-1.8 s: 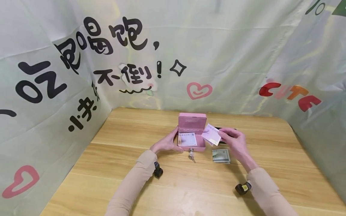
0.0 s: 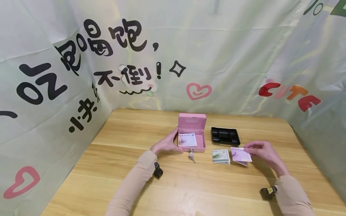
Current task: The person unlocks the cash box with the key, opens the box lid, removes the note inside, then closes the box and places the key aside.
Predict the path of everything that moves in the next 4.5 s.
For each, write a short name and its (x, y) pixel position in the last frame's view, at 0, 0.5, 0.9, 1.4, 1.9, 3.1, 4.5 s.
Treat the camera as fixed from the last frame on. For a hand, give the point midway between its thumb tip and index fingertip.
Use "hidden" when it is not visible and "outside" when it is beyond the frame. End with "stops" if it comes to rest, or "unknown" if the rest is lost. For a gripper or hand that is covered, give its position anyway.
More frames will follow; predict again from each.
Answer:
right hand: (248, 151) (247, 152) (247, 152) (245, 153) (245, 153) (249, 148) (198, 135)

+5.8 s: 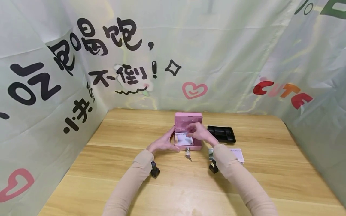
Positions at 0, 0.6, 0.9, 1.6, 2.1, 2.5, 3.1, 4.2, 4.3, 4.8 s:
folded pale blue banknote: (184, 139) (182, 137) (182, 137) (181, 137) (181, 137) (183, 136) (188, 134) (217, 143) (219, 143) (233, 146)
right hand: (189, 133) (189, 132) (189, 132) (186, 131) (185, 132) (187, 131) (192, 129) (221, 138) (224, 140) (239, 142)

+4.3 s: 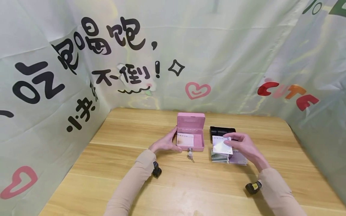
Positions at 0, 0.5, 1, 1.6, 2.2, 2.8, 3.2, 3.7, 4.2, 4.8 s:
folded pale blue banknote: (222, 145) (236, 148) (248, 147) (257, 152) (258, 155) (256, 157) stops
right hand: (227, 141) (242, 144) (254, 143) (262, 148) (262, 151) stops

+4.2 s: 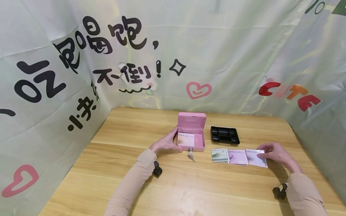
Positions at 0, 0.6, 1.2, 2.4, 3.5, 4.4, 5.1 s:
right hand: (262, 154) (262, 153) (242, 143) (192, 138) (190, 140) (191, 137) (191, 136)

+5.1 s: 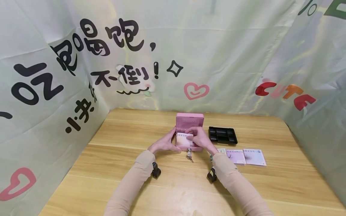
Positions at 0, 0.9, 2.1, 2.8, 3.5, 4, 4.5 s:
folded pale orange banknote: (185, 140) (188, 134) (224, 141) (248, 141) (265, 146) (270, 150) (276, 153)
right hand: (189, 136) (194, 129) (230, 136) (255, 136) (269, 140) unknown

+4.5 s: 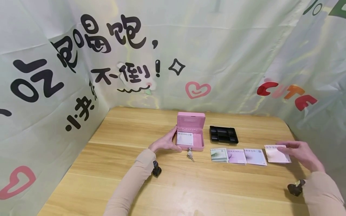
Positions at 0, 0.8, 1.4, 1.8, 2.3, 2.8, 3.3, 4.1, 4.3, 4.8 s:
right hand: (280, 148) (281, 150) (280, 151) (280, 149) (274, 143) (258, 136) (241, 133) (217, 134) (212, 134) (202, 135)

